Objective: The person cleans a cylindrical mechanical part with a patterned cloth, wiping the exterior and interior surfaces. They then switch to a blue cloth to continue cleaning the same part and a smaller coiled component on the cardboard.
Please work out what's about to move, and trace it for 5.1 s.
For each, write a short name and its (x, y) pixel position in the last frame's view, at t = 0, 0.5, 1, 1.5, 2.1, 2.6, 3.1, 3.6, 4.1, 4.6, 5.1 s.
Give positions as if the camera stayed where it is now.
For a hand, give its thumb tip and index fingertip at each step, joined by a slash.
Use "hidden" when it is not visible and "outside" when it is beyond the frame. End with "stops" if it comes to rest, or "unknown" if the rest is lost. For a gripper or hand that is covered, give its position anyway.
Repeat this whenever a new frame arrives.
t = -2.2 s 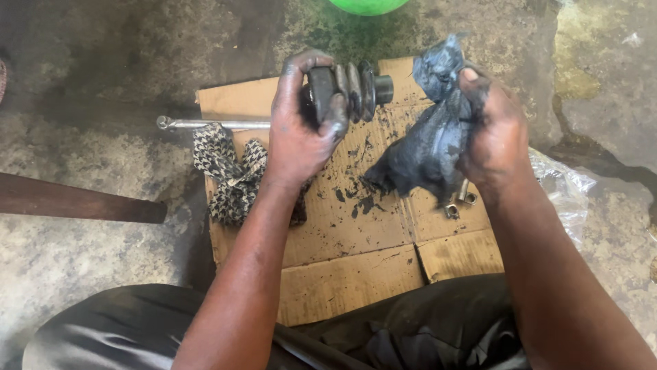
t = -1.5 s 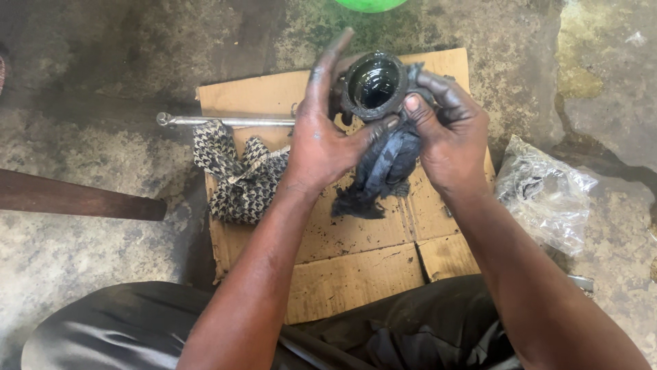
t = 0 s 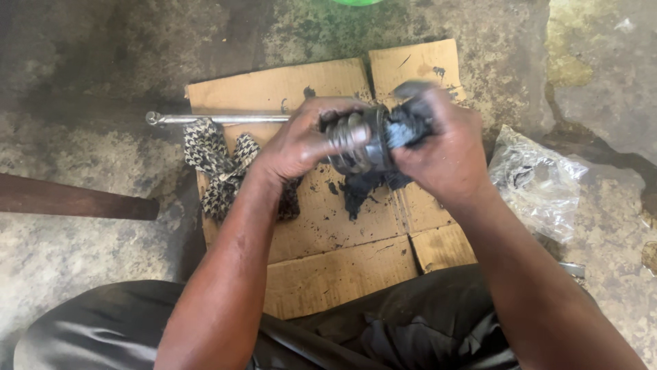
black ribbed rubber boot: (359, 141) (357, 139) (363, 131) (349, 164) (312, 115) (319, 118) (330, 117) (335, 116) (336, 144) (353, 123) (353, 121)
greasy dark blue rag: (390, 159) (394, 164) (395, 162) (388, 138) (403, 154) (378, 168) (383, 160) (389, 145) (360, 173) stops
left hand: (365, 145)/(377, 124) (362, 146)/(369, 137) (382, 183)/(372, 103) (332, 128)/(377, 138) (298, 155)/(312, 84) (310, 164)/(316, 85) (331, 169)/(338, 83) (346, 154)/(348, 87) (333, 184)/(349, 126) (345, 152)/(365, 96) (360, 145)/(367, 85)
right hand: (393, 126)/(398, 92) (390, 132)/(411, 74) (391, 135)/(418, 78) (389, 124)/(406, 88) (433, 113)/(449, 72) (406, 136)/(391, 109) (407, 180)/(411, 181) (419, 122)/(421, 112) (389, 166)/(356, 145) (360, 167)/(350, 136) (361, 175)/(357, 125)

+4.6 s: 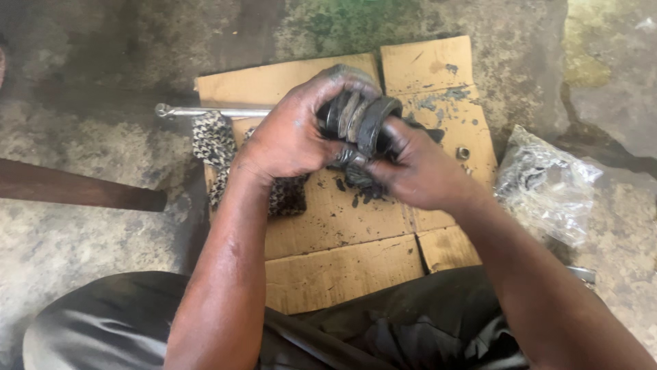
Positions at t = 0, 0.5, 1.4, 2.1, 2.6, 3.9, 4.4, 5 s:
black ribbed rubber boot: (361, 121) (361, 119) (355, 116) (350, 114) (375, 128) (332, 87) (358, 140) (362, 123)
left hand: (352, 150)/(374, 93) (368, 143)/(376, 83) (350, 144)/(371, 85) (344, 150)/(360, 73) (339, 134)/(379, 105) (354, 98)/(306, 58) (344, 169)/(367, 103) (347, 145)/(364, 88)
right hand: (368, 165)/(358, 134) (368, 173)/(365, 122) (382, 157)/(369, 120) (382, 138)/(362, 120) (348, 198)/(345, 161) (389, 161)/(390, 117) (388, 160)/(368, 148) (374, 161)/(375, 140)

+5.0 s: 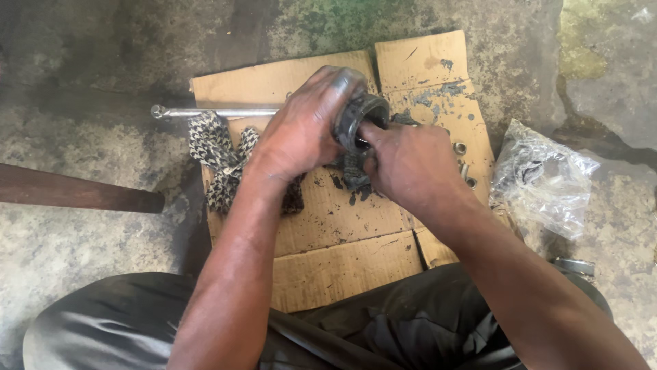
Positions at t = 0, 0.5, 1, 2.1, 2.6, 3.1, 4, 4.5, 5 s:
black ribbed rubber boot: (360, 121) (372, 117) (367, 127) (328, 87) (291, 73) (307, 78) (307, 82) (347, 101) (346, 101)
greasy dark blue rag: (359, 170) (359, 170) (359, 170) (359, 170) (359, 170) (371, 158) (366, 162) stops
left hand: (345, 144)/(361, 85) (357, 157)/(384, 65) (337, 139)/(380, 89) (363, 91)/(317, 40) (315, 80)/(274, 30) (329, 87)/(293, 32) (338, 86)/(295, 38) (344, 110)/(351, 58) (365, 105)/(335, 60)
right hand: (372, 159)/(373, 138) (391, 150)/(381, 142) (365, 162)/(375, 144) (386, 182)/(383, 189) (417, 168)/(403, 133) (408, 175)/(408, 126) (400, 168)/(408, 120) (386, 149)/(368, 118) (346, 146)/(349, 140)

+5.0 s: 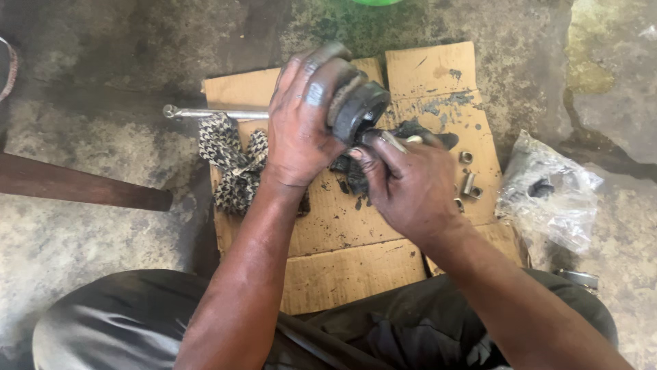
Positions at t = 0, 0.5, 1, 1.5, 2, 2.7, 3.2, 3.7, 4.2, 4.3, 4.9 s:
black ribbed rubber boot: (357, 108) (370, 123) (359, 112) (266, 63) (302, 78) (343, 92) (365, 159) (356, 124) (370, 123) (365, 128) (379, 107)
greasy dark blue rag: (395, 144) (395, 144) (395, 144) (395, 144) (370, 160) (371, 179) stops
left hand: (375, 112)/(349, 68) (369, 154)/(386, 73) (379, 116)/(352, 71) (301, 63)/(240, 30) (341, 87)/(276, 43) (358, 116)/(339, 51) (349, 195)/(379, 134) (356, 152)/(362, 92) (367, 160)/(385, 89) (345, 147)/(375, 86) (363, 145)/(378, 74)
right hand: (356, 152)/(359, 146) (405, 154)/(395, 144) (358, 169)/(348, 156) (404, 142)/(408, 142) (379, 175)/(391, 174) (433, 151)/(409, 109) (425, 149)/(405, 153) (394, 162)/(366, 130) (401, 147)/(386, 121) (394, 152)/(391, 143) (384, 147)/(375, 133)

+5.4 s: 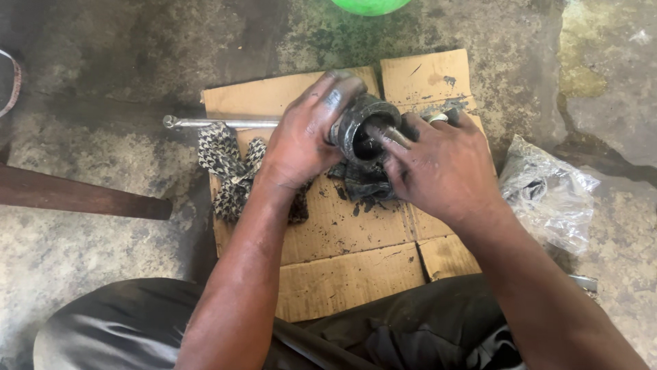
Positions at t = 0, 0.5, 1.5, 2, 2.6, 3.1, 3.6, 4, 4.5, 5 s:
black ribbed rubber boot: (365, 128) (373, 127) (274, 79) (314, 98) (316, 103) (347, 117) (338, 113) (314, 87) (310, 90) (300, 83)
greasy dark blue rag: (368, 180) (368, 180) (368, 180) (366, 163) (363, 172) (363, 172) (363, 172) (363, 172) (379, 162) (356, 175)
left hand: (356, 143)/(362, 86) (369, 166)/(374, 80) (307, 88)/(253, 46) (353, 105)/(295, 49) (358, 117)/(306, 54) (355, 141)/(347, 78) (366, 121)/(333, 77) (346, 96)/(287, 55) (345, 107)/(297, 53) (345, 102)/(274, 50)
right hand: (395, 152)/(378, 127) (393, 161)/(388, 143) (364, 172)/(371, 114) (372, 178)/(379, 176) (396, 161)/(375, 123) (371, 170)/(373, 132) (337, 223)/(319, 149) (367, 238)/(345, 179) (358, 195)/(373, 181) (366, 201)/(374, 147)

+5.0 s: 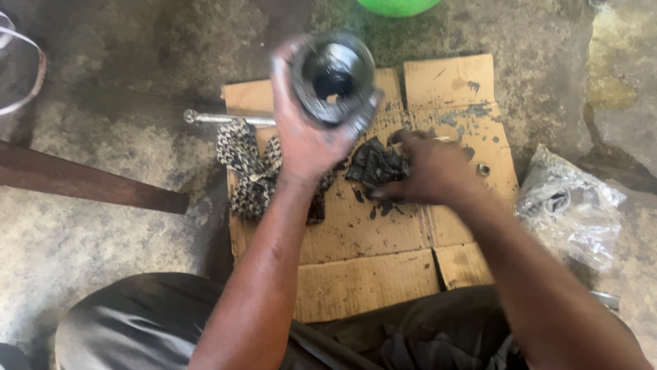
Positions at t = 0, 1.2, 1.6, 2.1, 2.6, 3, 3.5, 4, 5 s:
black ribbed rubber boot: (333, 78) (372, 101) (408, 124) (343, 83) (381, 111) (340, 82) (363, 82) (414, 136) (377, 94)
black and white houndstooth cloth: (251, 173) (414, 128) (444, 176) (398, 131) (436, 174) (449, 115) (402, 129) (452, 178) (424, 140)
left hand: (377, 99)/(310, 44) (399, 101)/(378, 91) (449, 148)/(399, 90) (346, 80)/(327, 67) (412, 138)/(390, 88) (337, 87)/(320, 57) (394, 99)/(365, 63) (429, 173)/(425, 109) (409, 136)/(384, 57)
right hand: (385, 200)/(394, 147) (401, 139)/(419, 99) (456, 109)/(437, 95) (409, 121)/(418, 78) (417, 114)/(398, 115) (474, 62)/(439, 72) (411, 100)/(397, 92) (418, 118)/(413, 111) (435, 101)/(425, 93)

